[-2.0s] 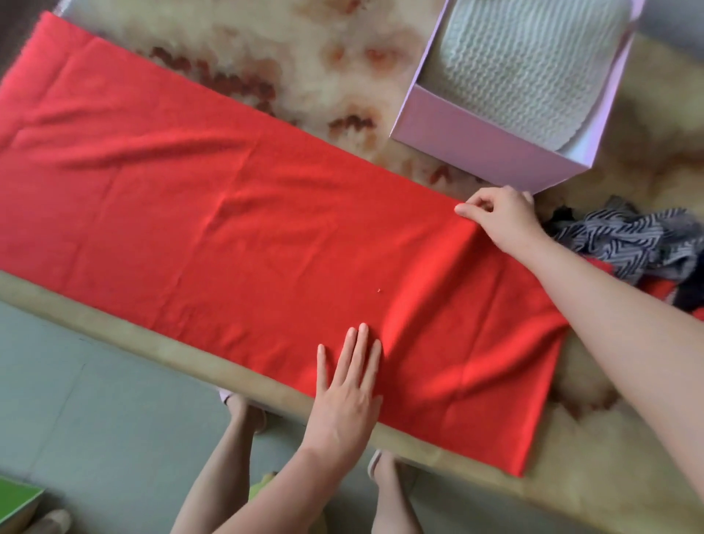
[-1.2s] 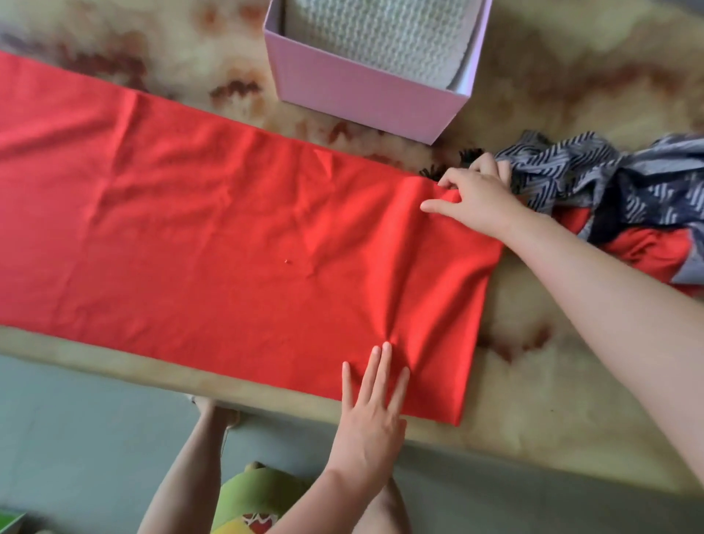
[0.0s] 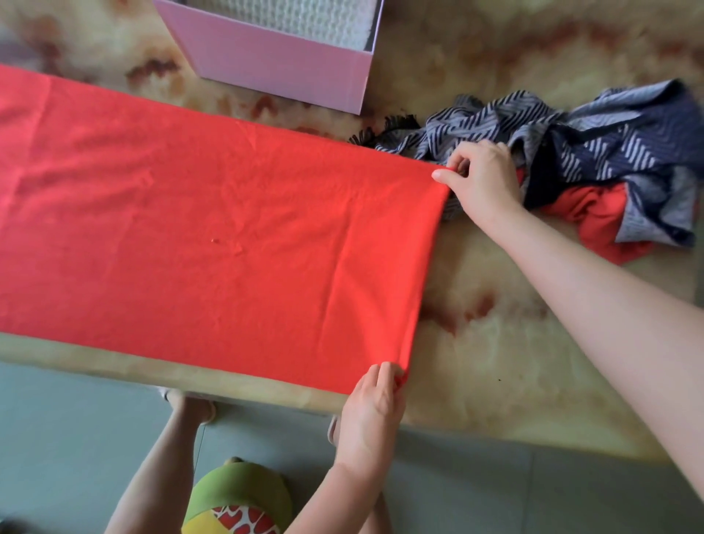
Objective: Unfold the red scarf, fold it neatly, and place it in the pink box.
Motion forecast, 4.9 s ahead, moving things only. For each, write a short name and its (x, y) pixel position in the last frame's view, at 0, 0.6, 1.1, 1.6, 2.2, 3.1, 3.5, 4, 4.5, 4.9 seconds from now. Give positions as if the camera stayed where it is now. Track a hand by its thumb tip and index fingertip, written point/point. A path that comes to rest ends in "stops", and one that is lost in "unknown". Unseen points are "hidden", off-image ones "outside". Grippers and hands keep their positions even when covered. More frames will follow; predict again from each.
red fringed scarf: (176, 226) (247, 247) (287, 264) (189, 240) (81, 216) outside (5, 190) (16, 204) (43, 211) (10, 205)
left hand: (397, 393)/(401, 382) (554, 431)/(555, 412) (610, 464)/(594, 412) (399, 413)/(404, 419) (25, 335)/(30, 324) outside outside outside outside outside
right hand: (434, 168)/(448, 171) (573, 170)/(591, 147) (635, 204)/(653, 188) (448, 150)/(438, 138) (113, 84)/(89, 78) outside outside outside outside/(17, 52) outside

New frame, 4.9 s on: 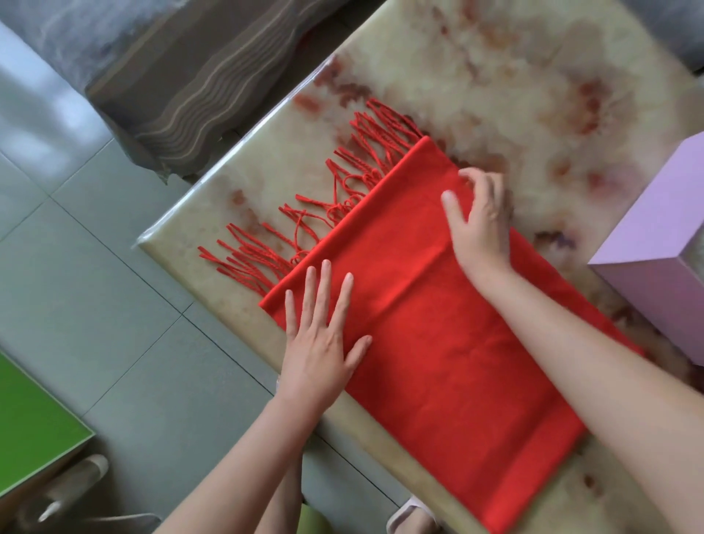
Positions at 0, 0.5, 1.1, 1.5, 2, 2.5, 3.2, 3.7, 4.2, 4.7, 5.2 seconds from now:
red fringed scarf: (440, 325) (439, 325) (429, 311) (442, 307) (454, 319) (456, 318) (396, 269) (385, 265) (394, 271) (390, 270) (397, 276)
left hand: (368, 334)/(346, 273) (397, 364)/(383, 299) (478, 496)/(485, 451) outside/(513, 495) (516, 530)/(508, 503) (481, 487)/(484, 480) (305, 308)/(306, 305) (269, 281)/(260, 279) (360, 326)/(347, 275) (343, 323)/(325, 279) (304, 302)/(282, 266)
right hand: (448, 191)/(461, 174) (443, 263)/(469, 218) (586, 350)/(606, 322) (613, 369)/(627, 360) (616, 358)/(621, 344) (636, 324)/(635, 310) (434, 165)/(439, 156) (417, 148)/(435, 133) (391, 228)/(420, 173) (405, 238)/(427, 179) (392, 374)/(442, 362)

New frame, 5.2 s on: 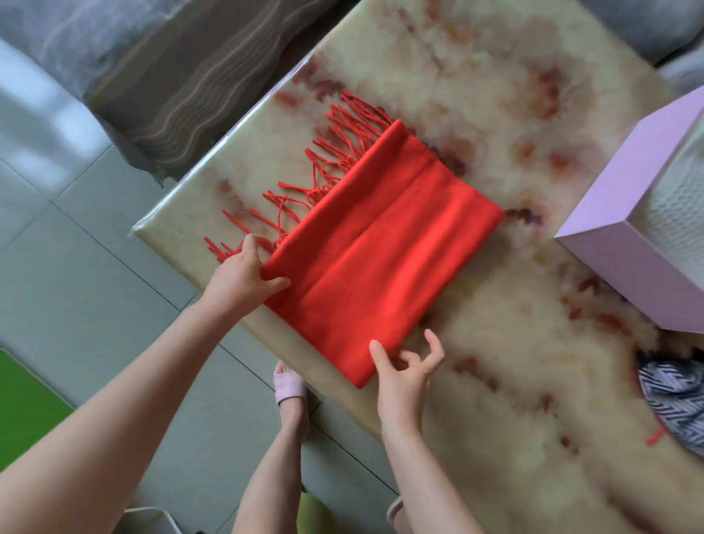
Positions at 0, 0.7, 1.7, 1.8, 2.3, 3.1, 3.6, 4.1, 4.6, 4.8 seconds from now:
red fringed scarf: (374, 253) (362, 269) (412, 222) (413, 221) (408, 218) (405, 213) (403, 216) (427, 242) (424, 250) (417, 263)
left hand: (288, 280)/(267, 247) (273, 275)/(273, 228) (395, 179)/(379, 119) (389, 202)/(371, 142) (345, 148)/(335, 130) (357, 143)/(340, 110) (315, 202)/(312, 185) (355, 243)/(352, 202) (361, 231)/(386, 193) (355, 250)/(376, 236)
right hand: (372, 344)/(419, 332) (371, 374)/(368, 354) (470, 242)/(474, 252) (446, 261)/(466, 264) (459, 261)/(470, 266) (423, 267)/(458, 236) (432, 292)/(470, 281) (446, 302)/(481, 279) (456, 303)/(462, 267) (453, 322)/(454, 281)

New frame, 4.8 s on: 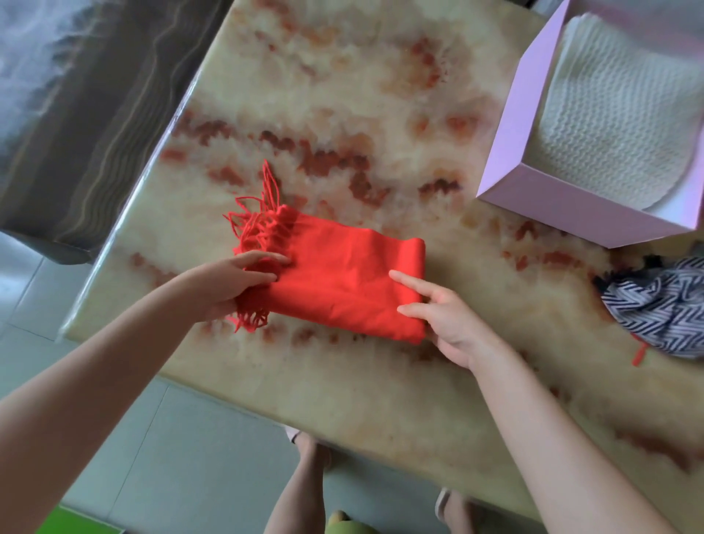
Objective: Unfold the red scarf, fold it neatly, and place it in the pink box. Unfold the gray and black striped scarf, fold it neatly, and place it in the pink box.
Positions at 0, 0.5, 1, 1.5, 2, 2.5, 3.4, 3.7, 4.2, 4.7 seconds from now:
red fringed scarf: (336, 273) (347, 294) (361, 301) (556, 214) outside (649, 46) stops
gray and black striped scarf: (658, 306) (658, 306) (658, 306) (658, 306) (658, 306) (658, 306) (658, 306) outside outside outside
left hand: (278, 279)/(294, 259) (286, 305)/(305, 266) (317, 301)/(311, 242) (492, 203)/(493, 117) (662, 0)/outside (604, 27)/outside (655, 100)/(657, 56) (610, 280)/(623, 269) (590, 341)/(569, 316) (525, 373)/(523, 384)
right hand: (399, 315)/(388, 274) (411, 333)/(401, 278) (426, 335)/(427, 268) (644, 266)/(667, 168) outside outside outside (619, 337)/(641, 318) (623, 398)/(611, 399) (581, 439)/(580, 441)

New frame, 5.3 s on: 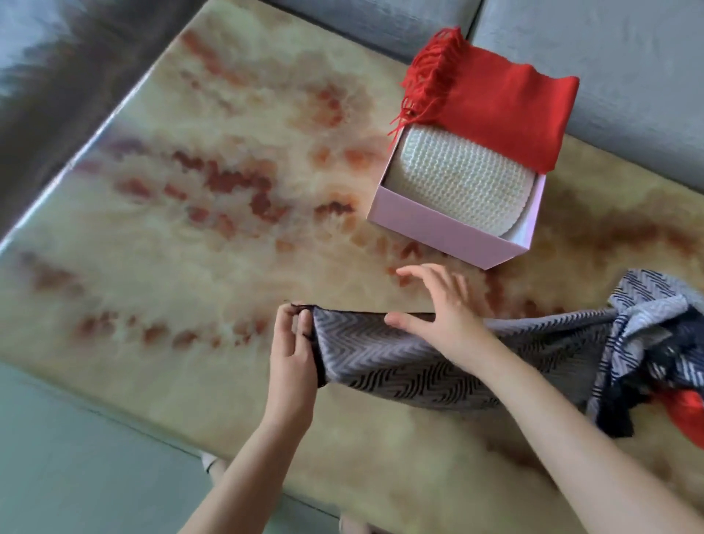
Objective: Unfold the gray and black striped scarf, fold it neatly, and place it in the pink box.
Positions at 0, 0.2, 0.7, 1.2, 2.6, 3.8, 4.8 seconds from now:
gray and black striped scarf: (550, 347) (525, 343) (361, 335) (262, 298) (90, 252) (68, 252) (252, 266)
left hand: (304, 308)/(315, 317) (297, 312)/(306, 321) (332, 359)/(328, 350) (274, 372)/(270, 354) outside (52, 282)/(16, 244) (305, 345)/(312, 315)
right hand: (383, 319)/(392, 280) (366, 352)/(369, 349) (289, 249)/(289, 247) (260, 197)/(257, 197) (116, 171)/(118, 155) (73, 195)/(70, 158) (329, 339)/(335, 347)

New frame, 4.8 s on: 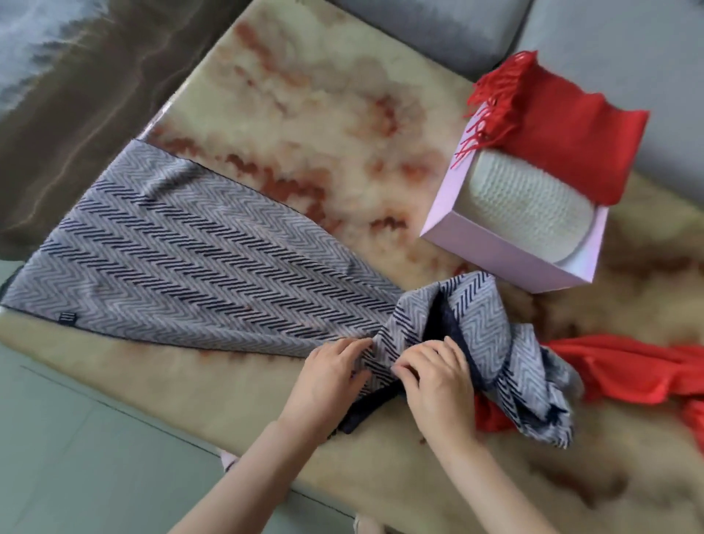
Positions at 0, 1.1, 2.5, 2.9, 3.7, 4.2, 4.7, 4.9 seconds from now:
gray and black striped scarf: (341, 297) (471, 359) (516, 372) (536, 384) (544, 375) (524, 368) (485, 371) (489, 375)
left hand: (367, 368)/(372, 337) (539, 423)/(543, 415) (666, 505)/(653, 488) (587, 432)/(590, 413) (518, 380)/(527, 365) (503, 405)/(519, 377) (489, 394)/(495, 386) (510, 407)/(508, 377)
right hand: (395, 364)/(398, 372) outside outside (649, 444)/(634, 429) outside (599, 474)/(614, 462) outside outside/(642, 504)

